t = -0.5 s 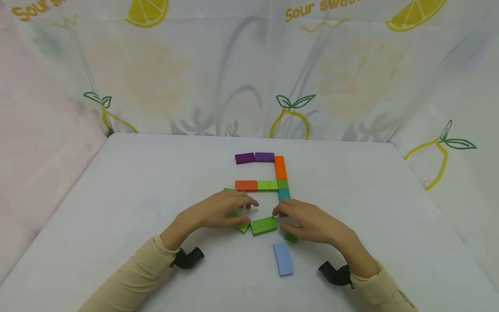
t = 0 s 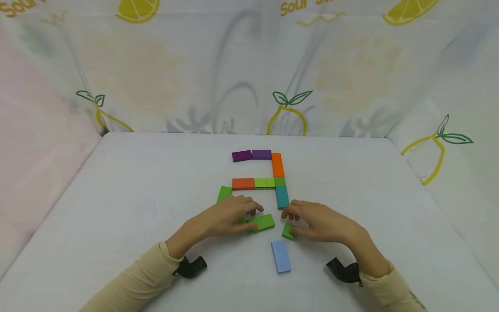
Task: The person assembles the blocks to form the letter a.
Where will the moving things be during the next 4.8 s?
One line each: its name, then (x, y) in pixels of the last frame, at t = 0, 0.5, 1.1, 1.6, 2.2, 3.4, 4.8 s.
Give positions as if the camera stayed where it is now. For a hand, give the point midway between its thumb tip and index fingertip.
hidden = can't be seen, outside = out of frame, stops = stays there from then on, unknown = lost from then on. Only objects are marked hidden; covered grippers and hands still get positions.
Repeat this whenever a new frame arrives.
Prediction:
small green square block: (289, 231) (290, 232) (287, 226) (285, 223) (283, 218) stops
left hand: (256, 221) (256, 224) (256, 226) (256, 227) (255, 227) (257, 227) (228, 219)
right hand: (283, 227) (286, 232) (287, 229) (288, 228) (284, 224) (284, 222) (276, 247)

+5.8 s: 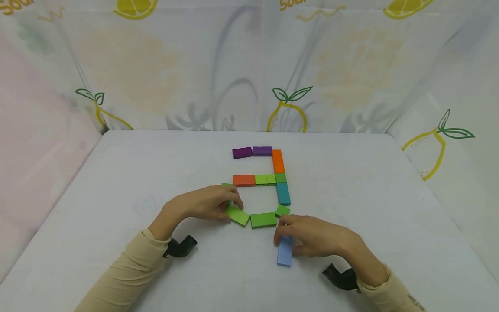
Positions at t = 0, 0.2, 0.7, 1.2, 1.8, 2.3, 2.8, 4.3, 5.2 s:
light blue rectangular block: (285, 250) (287, 249) (291, 247) (297, 240) (300, 236) (302, 230) (304, 228) (299, 220) (299, 220)
left hand: (231, 216) (235, 205) (222, 190) stops
right hand: (283, 251) (284, 250) (289, 251) (298, 244) (300, 241) (304, 235) (303, 233) (298, 225) (296, 225)

